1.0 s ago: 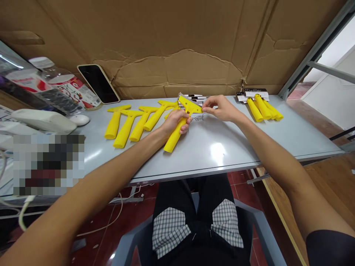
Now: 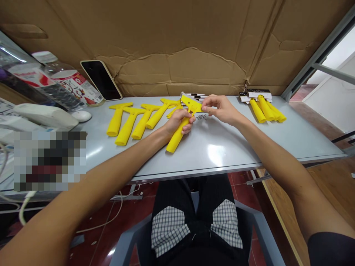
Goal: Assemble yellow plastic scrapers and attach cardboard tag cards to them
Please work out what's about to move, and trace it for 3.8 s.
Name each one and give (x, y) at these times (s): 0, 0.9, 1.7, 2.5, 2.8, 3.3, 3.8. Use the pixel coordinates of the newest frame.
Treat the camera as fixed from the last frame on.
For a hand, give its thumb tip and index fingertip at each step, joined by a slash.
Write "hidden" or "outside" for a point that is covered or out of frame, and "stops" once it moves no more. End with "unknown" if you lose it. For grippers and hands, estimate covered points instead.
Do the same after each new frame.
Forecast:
small screwdriver with clear purple handle: hidden hidden hidden hidden (223, 106) (218, 113) (217, 107)
right hand: (199, 110)/(203, 110) (200, 112)/(203, 101) (200, 113)/(200, 106) unknown

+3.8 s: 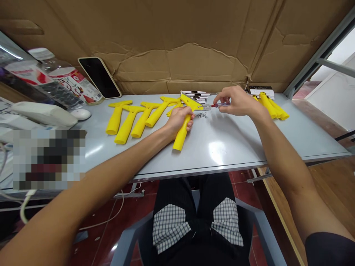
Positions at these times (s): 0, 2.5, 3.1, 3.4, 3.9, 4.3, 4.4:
small screwdriver with clear purple handle: (218, 105) (213, 99) (214, 99) (215, 99) (217, 100) (214, 97) (214, 99)
right hand: (217, 109)/(213, 106) (208, 99)/(212, 98) (209, 97)/(214, 100) (211, 97)/(211, 100) (214, 93)/(215, 96) (209, 100)/(208, 98) (210, 102)/(208, 97)

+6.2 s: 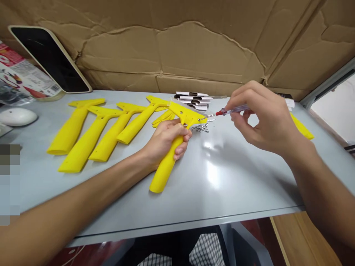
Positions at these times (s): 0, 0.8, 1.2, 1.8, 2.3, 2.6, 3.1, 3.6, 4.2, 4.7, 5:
small screwdriver with clear purple handle: (226, 112) (230, 118) (229, 116) (229, 119) (229, 116) (231, 118) (230, 121) (231, 116) (232, 122) (233, 122) (230, 120)
left hand: (191, 133)/(184, 137) (193, 135)/(186, 138) (193, 135)/(185, 138) (193, 136)/(186, 140) (195, 127)/(182, 131) (198, 132)/(184, 137) (200, 138)/(189, 142) stops
right hand: (234, 112)/(226, 115) (229, 118)/(237, 116) (232, 121)/(233, 116) (229, 122)/(225, 118) (231, 120)/(227, 116) (235, 115)/(232, 117) (235, 125)/(229, 124) (241, 120)/(230, 117) (236, 115)/(235, 118) (236, 116)/(232, 119) (236, 124)/(227, 120)

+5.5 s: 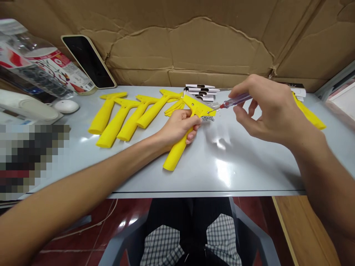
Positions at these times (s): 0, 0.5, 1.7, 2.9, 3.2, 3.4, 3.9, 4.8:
right hand: (237, 106)/(229, 103) (239, 106)/(227, 105) (234, 106)/(239, 103) (232, 104)/(236, 106) (236, 109)/(232, 102) (233, 105)/(233, 102) (235, 110)/(231, 102) (234, 108)/(234, 107)

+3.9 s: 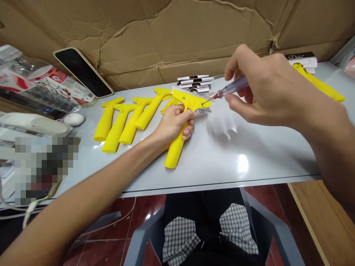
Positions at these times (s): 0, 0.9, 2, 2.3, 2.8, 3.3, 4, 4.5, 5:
right hand: (229, 95)/(223, 88) (227, 93)/(228, 92) (227, 96)/(222, 93) (227, 96)/(222, 92) (225, 94)/(226, 91) (223, 93)/(228, 90) (223, 91)/(224, 89) (225, 96)/(223, 98) (220, 107)/(219, 106)

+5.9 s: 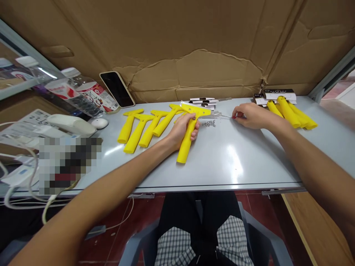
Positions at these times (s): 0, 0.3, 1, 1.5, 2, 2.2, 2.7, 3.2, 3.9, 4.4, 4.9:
yellow plastic scraper: (190, 131) (189, 126) (196, 130) (197, 132) (200, 136) (201, 137) (201, 137) (195, 134) (194, 136) (189, 138) (191, 130)
small screwdriver with clear purple handle: (235, 117) (239, 117) (251, 118) stops
small metal screw: hidden hidden hidden (217, 127) (215, 122) (215, 122) (216, 121) hidden hidden (212, 119) hidden
left hand: (199, 112)/(195, 121) (191, 112)/(193, 116) (214, 121)/(201, 122) (215, 126)/(202, 124) (219, 132)/(206, 131) (220, 132)/(204, 133) (220, 132)/(206, 132) (208, 129)/(204, 110) (207, 133)/(211, 122) (204, 125)/(204, 121) (201, 117)/(196, 114)
right hand: (238, 120)/(233, 119) (239, 119)/(234, 117) (218, 125)/(216, 127) (224, 126)/(223, 129) (214, 121)/(213, 122) (214, 121)/(213, 122) (213, 122)/(218, 118) (214, 122)/(219, 114) (210, 120)/(218, 118) (212, 117)/(216, 120) (218, 131)/(214, 134)

